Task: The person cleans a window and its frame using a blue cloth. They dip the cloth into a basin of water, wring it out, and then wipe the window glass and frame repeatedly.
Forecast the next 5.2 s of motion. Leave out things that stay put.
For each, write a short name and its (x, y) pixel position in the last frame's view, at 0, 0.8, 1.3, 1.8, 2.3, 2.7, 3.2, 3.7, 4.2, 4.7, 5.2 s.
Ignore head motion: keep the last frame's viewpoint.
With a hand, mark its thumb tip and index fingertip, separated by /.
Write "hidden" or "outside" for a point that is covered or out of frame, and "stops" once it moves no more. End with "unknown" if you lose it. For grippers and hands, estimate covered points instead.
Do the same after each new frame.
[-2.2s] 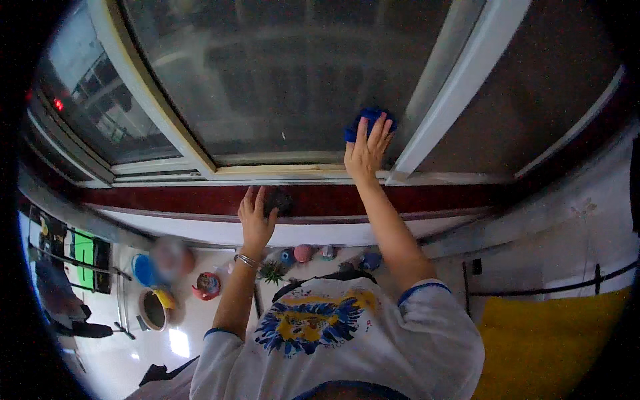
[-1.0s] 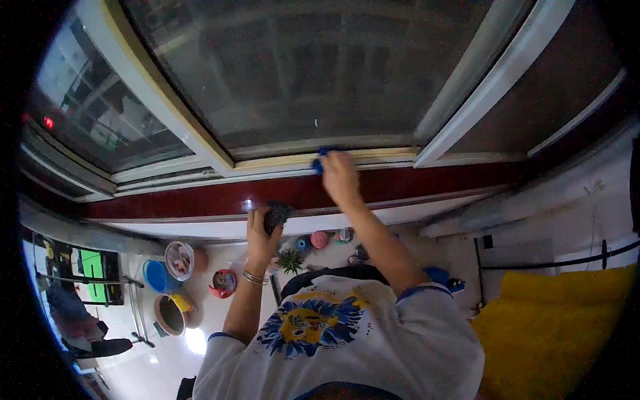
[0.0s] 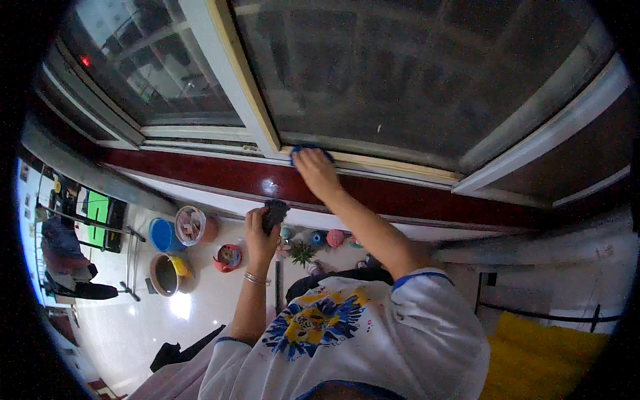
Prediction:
blue cloth: (308, 152) (345, 158) (459, 212) (454, 205) (460, 201) (461, 198) (466, 204) (467, 209) (468, 210) (472, 209) (471, 217)
dark steel wool scrubber: (274, 213) (291, 168) (432, 174) (348, 158) (347, 155) (412, 171) (444, 175) (358, 162) (328, 156) (430, 174) (431, 172)
left hand: (275, 227)/(266, 211) (293, 181)/(283, 162) (431, 186)/(434, 175) (354, 165)/(351, 156) (354, 165)/(350, 158) (409, 184)/(411, 172) (442, 185)/(444, 177) (361, 174)/(360, 164) (336, 161)/(329, 157) (428, 185)/(428, 177) (430, 185)/(429, 177)
right hand: (303, 166)/(298, 155) (351, 167)/(343, 157) (466, 220)/(466, 203) (460, 212)/(460, 196) (465, 210)/(467, 193) (467, 204)/(469, 187) (470, 210)/(473, 194) (471, 217)/(476, 199) (472, 217)/(476, 199) (477, 215)/(480, 197) (474, 224)/(479, 207)

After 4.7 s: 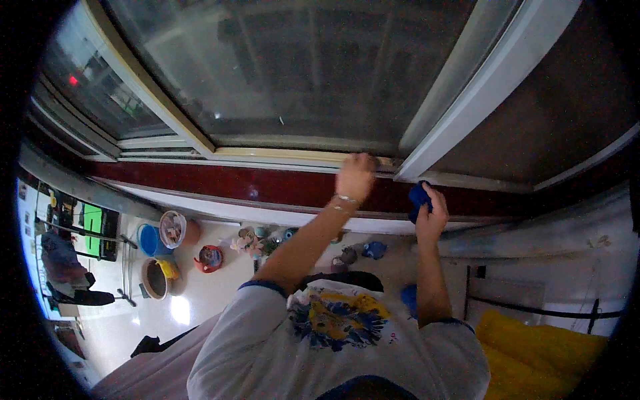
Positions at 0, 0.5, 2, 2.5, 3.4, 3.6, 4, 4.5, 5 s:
blue cloth: (418, 198) (418, 207) (332, 161) (263, 154) (233, 155) (226, 155) stops
dark steel wool scrubber: (370, 162) (373, 160) (244, 202) (233, 209) (218, 203) stops
left hand: (368, 174)/(368, 166) (372, 174)/(370, 166) (247, 210)/(241, 194) (236, 217)/(229, 202) (220, 212)/(213, 197) (220, 211)/(213, 196) (220, 210)/(213, 196) (218, 214)/(211, 200) (217, 213)/(210, 200)
right hand: (425, 205)/(426, 185) (424, 216)/(426, 196) (342, 169)/(332, 158) (267, 161)/(262, 148) (241, 159)/(233, 150) (230, 158)/(224, 148) stops

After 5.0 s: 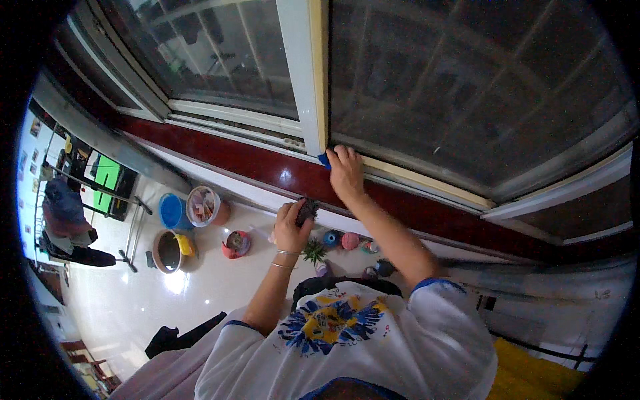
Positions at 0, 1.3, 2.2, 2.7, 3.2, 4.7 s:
blue cloth: (327, 159) (474, 203) (472, 214) (375, 178) (466, 212) (524, 244)
dark steel wool scrubber: (307, 210) (370, 203) (365, 206) (328, 214) (338, 215) (439, 212)
left hand: (308, 219)/(302, 203) (370, 212)/(374, 194) (370, 215)/(368, 198) (332, 223)/(326, 206) (341, 224)/(337, 208) (439, 220)/(445, 204)
right hand: (333, 161)/(329, 153) (478, 212)/(478, 199) (473, 223)/(477, 212) (373, 185)/(378, 178) (466, 213)/(468, 207) (522, 250)/(529, 240)

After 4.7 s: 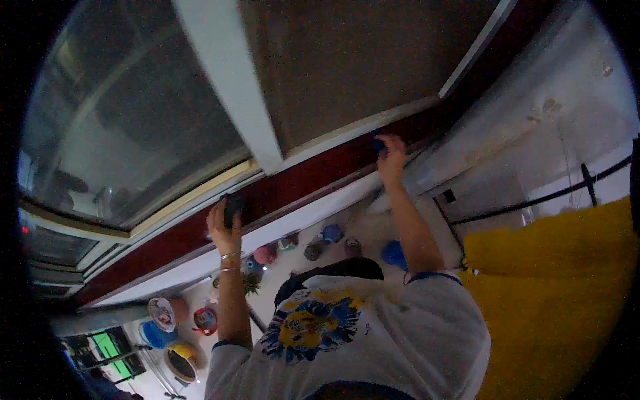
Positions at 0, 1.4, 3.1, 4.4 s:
blue cloth: (379, 145) (300, 180) (285, 163) (425, 108)
left hand: (236, 214)/(225, 200) (234, 211)/(222, 196) (258, 246)/(245, 232) (372, 164)/(364, 147)
right hand: (384, 152)/(380, 137) (312, 183)/(302, 172) (290, 167)/(288, 153) (421, 110)/(432, 101)

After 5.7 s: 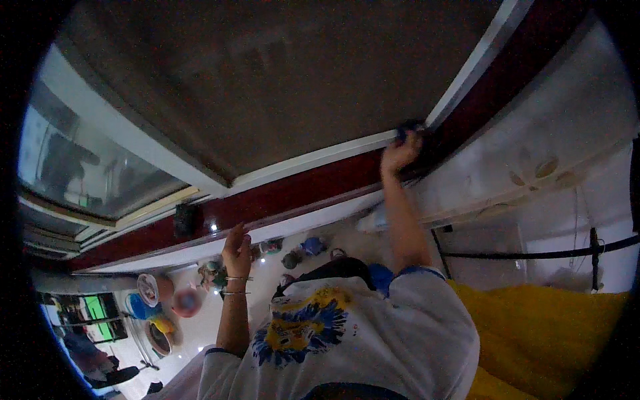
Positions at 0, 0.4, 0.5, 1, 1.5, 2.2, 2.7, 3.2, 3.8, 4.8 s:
blue cloth: (408, 132) (418, 126) (409, 129) (413, 131) (415, 138) (417, 134) (312, 172) (247, 194) stops
left hand: (248, 236)/(243, 224) (252, 227)/(248, 215) (253, 227)/(248, 214) (255, 225)/(251, 214) (258, 226)/(254, 216) (258, 226)/(254, 215) (235, 241)/(232, 231) (220, 255)/(216, 244) (211, 259)/(207, 249) (216, 253)/(212, 244)
right hand: (405, 135)/(412, 130) (415, 134)/(424, 122) (406, 135)/(413, 123) (409, 132)/(417, 122) (412, 138)/(417, 125) (415, 136)/(422, 123) (309, 177)/(313, 150) (253, 196)/(243, 179) stops

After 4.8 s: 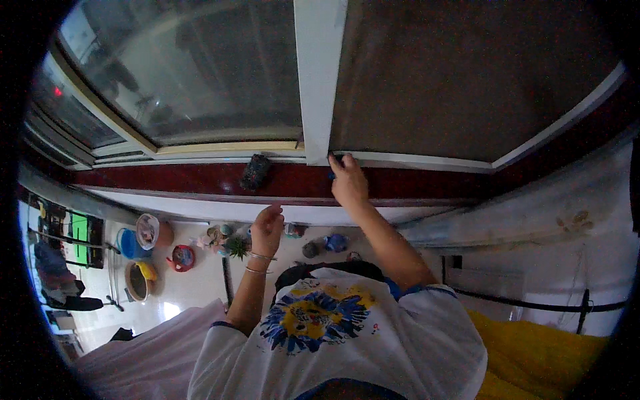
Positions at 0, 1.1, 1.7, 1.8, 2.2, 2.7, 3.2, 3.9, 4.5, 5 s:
blue cloth: (335, 168) (341, 168) (327, 158) (337, 156) (328, 158) (454, 168) (397, 171) (485, 171) (491, 170) (483, 170)
left hand: (279, 217)/(277, 206) (277, 221)/(275, 210) (276, 219)/(276, 209) (277, 218)/(276, 207) (285, 218)/(284, 208) (283, 222)/(281, 211) (294, 212)/(292, 202) (324, 205)/(325, 195) (333, 204)/(334, 194) (329, 203)/(328, 193)
right hand: (341, 174)/(335, 158) (342, 172)/(336, 157) (334, 165)/(335, 151) (346, 167)/(345, 156) (342, 166)/(339, 152) (446, 170)/(454, 165) (397, 179)/(400, 169) (469, 171)/(475, 166) (484, 170)/(490, 169) (475, 170)/(482, 167)

